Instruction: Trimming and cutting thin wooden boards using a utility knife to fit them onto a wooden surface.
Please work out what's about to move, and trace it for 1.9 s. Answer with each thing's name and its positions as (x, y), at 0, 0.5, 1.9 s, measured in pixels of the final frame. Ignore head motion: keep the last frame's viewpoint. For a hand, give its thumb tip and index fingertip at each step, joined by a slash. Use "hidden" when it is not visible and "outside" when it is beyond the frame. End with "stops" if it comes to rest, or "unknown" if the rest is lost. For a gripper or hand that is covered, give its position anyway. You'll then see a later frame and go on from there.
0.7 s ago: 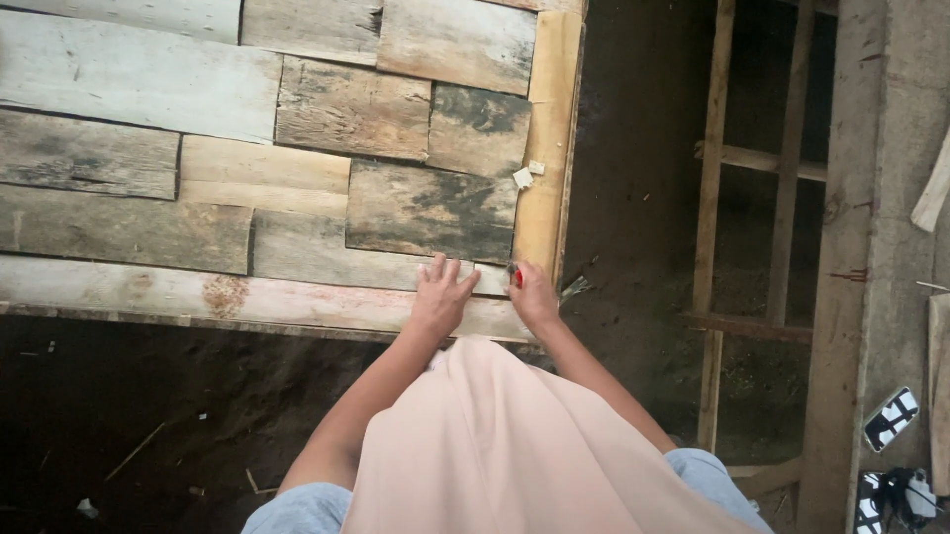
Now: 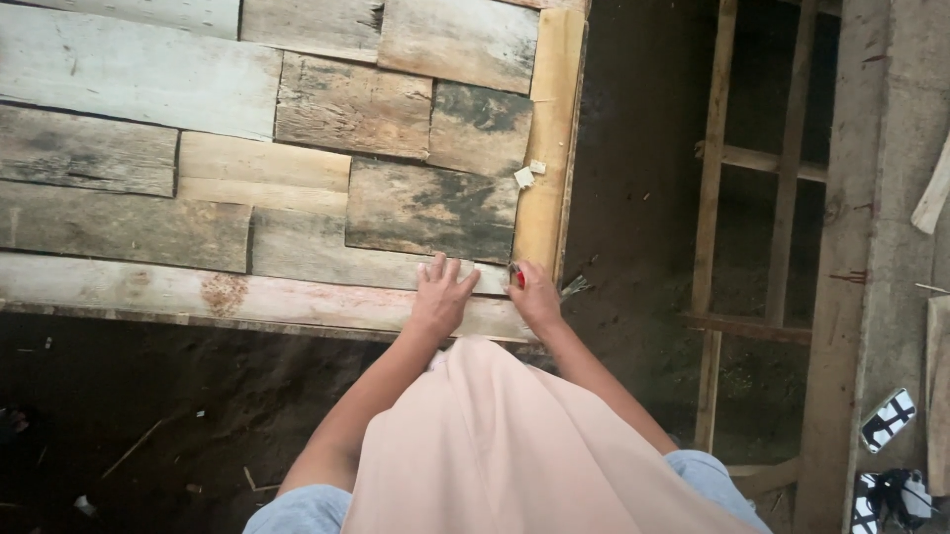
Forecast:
red utility knife: (518, 276) (523, 266) (553, 218)
left hand: (464, 295)/(474, 275) (459, 280)/(469, 255) (450, 233)/(434, 186)
right hand: (505, 290)/(511, 268) (508, 277)/(518, 264) (534, 202)/(540, 196)

